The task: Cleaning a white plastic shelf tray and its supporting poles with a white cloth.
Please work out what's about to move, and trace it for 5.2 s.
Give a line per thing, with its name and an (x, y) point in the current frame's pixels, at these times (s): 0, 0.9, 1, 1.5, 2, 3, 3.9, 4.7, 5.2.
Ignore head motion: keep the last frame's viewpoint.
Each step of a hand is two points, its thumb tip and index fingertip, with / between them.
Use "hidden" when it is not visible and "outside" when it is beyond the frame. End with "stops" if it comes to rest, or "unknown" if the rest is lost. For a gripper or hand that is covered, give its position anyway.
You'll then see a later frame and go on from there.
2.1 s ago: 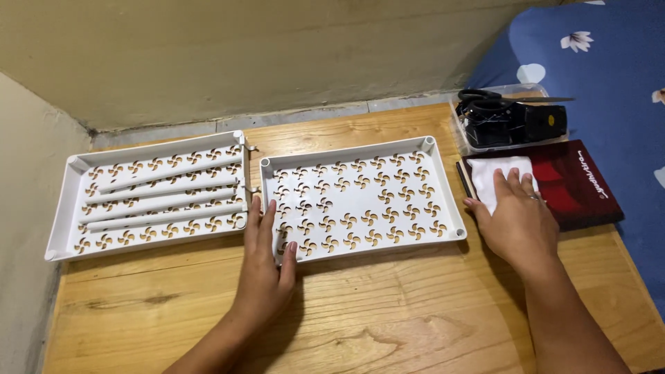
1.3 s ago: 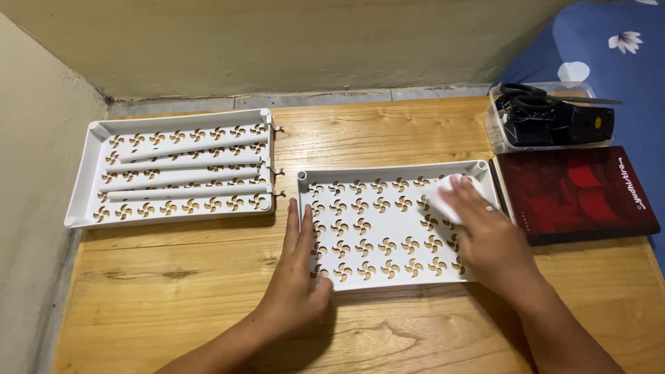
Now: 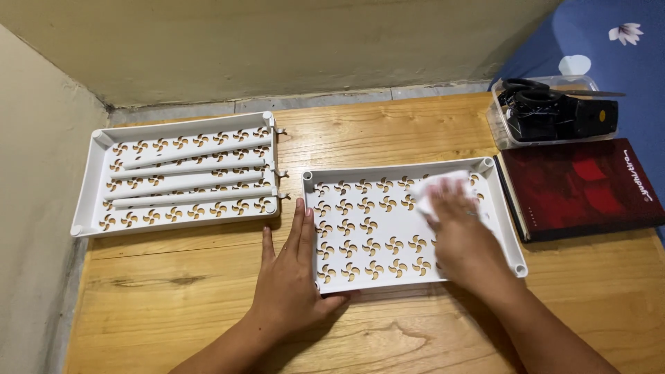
white cloth: (441, 194) (380, 195) (375, 194) (328, 216) (331, 244) (387, 194) (346, 209) (459, 183) (364, 233)
right hand: (455, 229)/(433, 184) (378, 222)/(369, 193) (369, 216)/(367, 186) (324, 256)/(313, 220) (335, 287)/(311, 246) (382, 214)/(375, 184) (362, 237)/(331, 201) (454, 202)/(459, 168) (373, 261)/(356, 229)

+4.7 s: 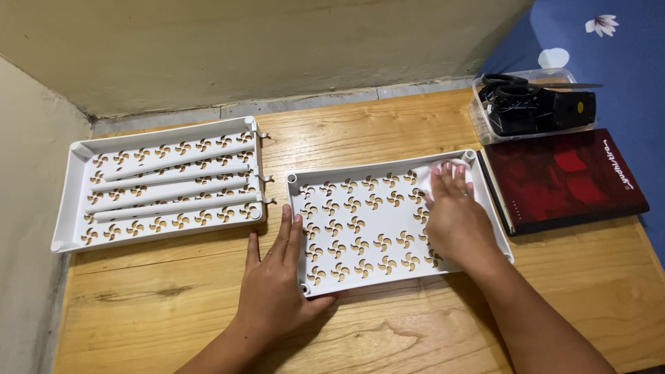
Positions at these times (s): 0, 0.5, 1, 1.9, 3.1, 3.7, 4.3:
white cloth: (441, 180) (349, 233) (420, 195) (417, 191) (450, 216) (361, 257) (385, 251)
left hand: (333, 300)/(295, 214) (332, 298)/(294, 213) (333, 300)/(295, 212) (332, 301)/(294, 214) (336, 301)/(305, 236) stops
right hand: (437, 198)/(440, 165) (359, 261)/(341, 229) (434, 219)/(417, 176) (432, 214)/(416, 178) (451, 236)/(453, 205) (372, 282)/(352, 257) (402, 279)/(377, 261)

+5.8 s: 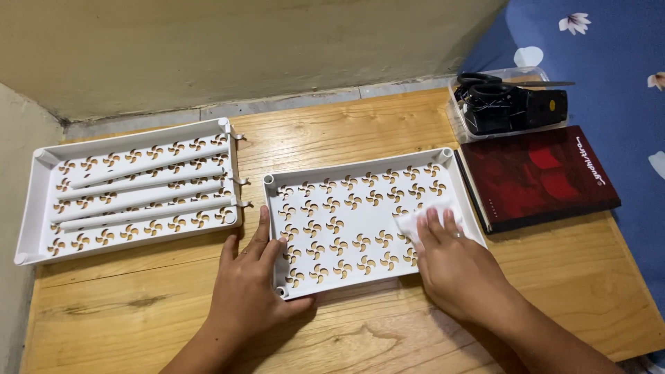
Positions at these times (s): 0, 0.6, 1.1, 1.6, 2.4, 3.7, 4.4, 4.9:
white cloth: (428, 222) (326, 229) (414, 182) (323, 248) (340, 207) (332, 195) (301, 231) (297, 211)
left hand: (312, 303)/(284, 245) (310, 306)/(282, 246) (310, 305)/(284, 244) (310, 304)/(284, 242) (309, 304)/(275, 223) (307, 303)/(272, 223) (310, 300)/(269, 221) (311, 300)/(275, 238)
right hand: (423, 248)/(426, 217) (325, 260)/(313, 226) (410, 203)/(405, 174) (323, 280)/(307, 248) (341, 231)/(333, 199) (324, 215)/(322, 186) (286, 265)/(282, 236) (283, 244)/(277, 211)

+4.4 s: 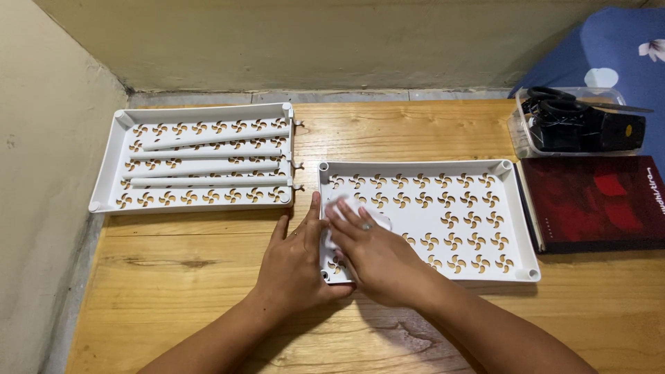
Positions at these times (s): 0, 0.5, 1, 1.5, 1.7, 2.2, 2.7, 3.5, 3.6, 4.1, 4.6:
white cloth: (351, 219) (348, 199) (352, 240) (371, 194) (386, 194) (364, 221) (470, 185) (472, 186) (477, 183) (389, 246) (481, 214)
left hand: (352, 288)/(323, 206) (353, 288)/(325, 223) (355, 284)/(330, 223) (356, 289)/(326, 225) (357, 287)/(325, 227) (353, 291)/(324, 226) (353, 288)/(327, 227) (353, 286)/(326, 215) (353, 286)/(325, 216) (350, 285)/(324, 208) (354, 286)/(324, 210)
right hand: (335, 250)/(331, 222) (333, 229)/(328, 197) (340, 269)/(334, 241) (364, 212)/(355, 185) (375, 212)/(370, 184) (358, 239)/(346, 206) (461, 205)/(458, 176) (467, 208)/(460, 175) (471, 203)/(470, 173) (389, 266)/(376, 236) (473, 231)/(476, 200)

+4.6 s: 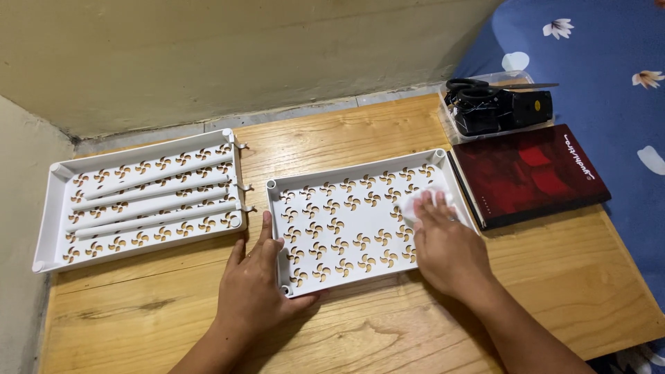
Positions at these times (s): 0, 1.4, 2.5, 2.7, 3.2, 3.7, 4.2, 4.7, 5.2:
white cloth: (424, 207) (330, 281) (435, 252) (418, 257) (312, 281) (383, 262) (429, 258) (461, 227) (444, 196)
left hand: (316, 297)/(276, 229) (319, 297)/(278, 232) (319, 296)/(283, 242) (318, 297)/(279, 234) (310, 290)/(281, 252) (311, 300)/(287, 275) (307, 300)/(286, 272) (306, 301)/(287, 271) (302, 301)/(286, 271)
right hand: (419, 224)/(419, 195) (335, 311)/(324, 278) (433, 273)/(429, 257) (417, 276)/(416, 260) (319, 298)/(323, 293) (383, 288)/(377, 273) (437, 270)/(429, 257) (461, 235)/(470, 210) (445, 187)/(455, 181)

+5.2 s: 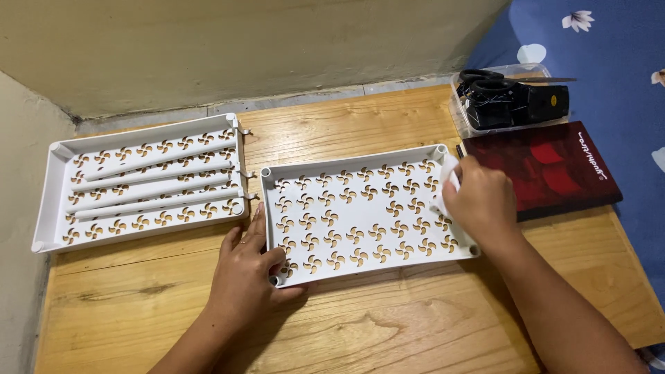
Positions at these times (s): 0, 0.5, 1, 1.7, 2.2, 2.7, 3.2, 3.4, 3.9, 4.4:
white cloth: (448, 190) (448, 191) (447, 190) (431, 168) (458, 161) (496, 141) (393, 154) (389, 156) (303, 168) (288, 168)
left hand: (299, 291)/(284, 260) (303, 292)/(274, 273) (302, 294)/(279, 268) (302, 293)/(279, 266) (302, 291)/(279, 267) (313, 286)/(287, 244) (334, 293)/(326, 244) (334, 289)/(327, 244) (328, 283)/(329, 247) (325, 281)/(324, 246)
right hand: (449, 181)/(459, 175) (448, 190)/(460, 185) (448, 187)/(460, 181) (437, 158)/(449, 153) (461, 142)/(467, 146) (515, 123)/(513, 123) (404, 158)/(389, 140) (395, 162)/(389, 149) (311, 173)/(309, 166) (293, 173)/(296, 169)

